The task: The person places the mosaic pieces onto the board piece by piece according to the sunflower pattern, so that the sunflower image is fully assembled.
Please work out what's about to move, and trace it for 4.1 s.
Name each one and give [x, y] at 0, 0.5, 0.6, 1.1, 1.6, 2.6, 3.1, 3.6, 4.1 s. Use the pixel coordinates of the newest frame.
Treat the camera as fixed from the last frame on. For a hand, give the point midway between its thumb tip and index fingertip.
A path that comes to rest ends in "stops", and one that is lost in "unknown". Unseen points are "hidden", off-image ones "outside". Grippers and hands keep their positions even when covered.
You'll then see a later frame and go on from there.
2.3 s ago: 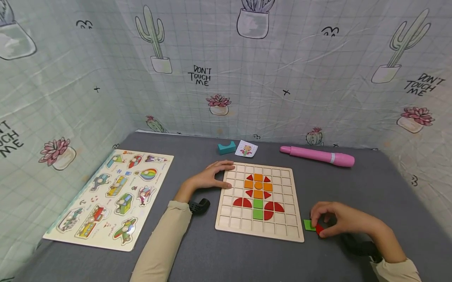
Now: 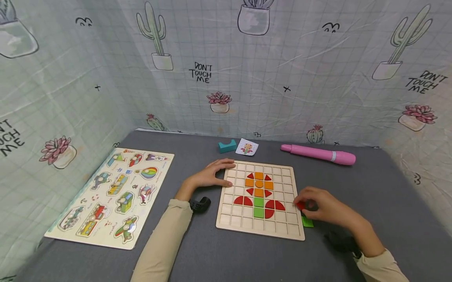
red quarter-circle mosaic piece: [301, 206] [274, 207] [271, 207] [251, 211] stops
right hand: [297, 209] [272, 210] [268, 211] [248, 216] [247, 216] [276, 217] [303, 225] [304, 224] [303, 220]

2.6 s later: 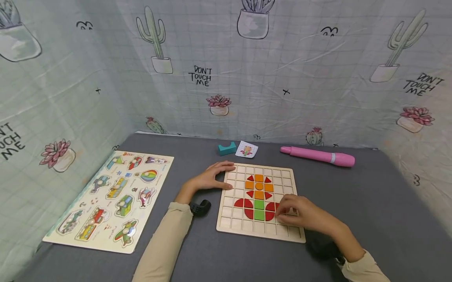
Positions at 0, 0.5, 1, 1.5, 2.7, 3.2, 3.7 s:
green square mosaic piece: hidden [308, 224] [307, 222] [307, 219] [267, 232] [264, 230] [259, 227]
right hand: [277, 219] [303, 227] [305, 226] [303, 222] [266, 238] [263, 236] [258, 233]

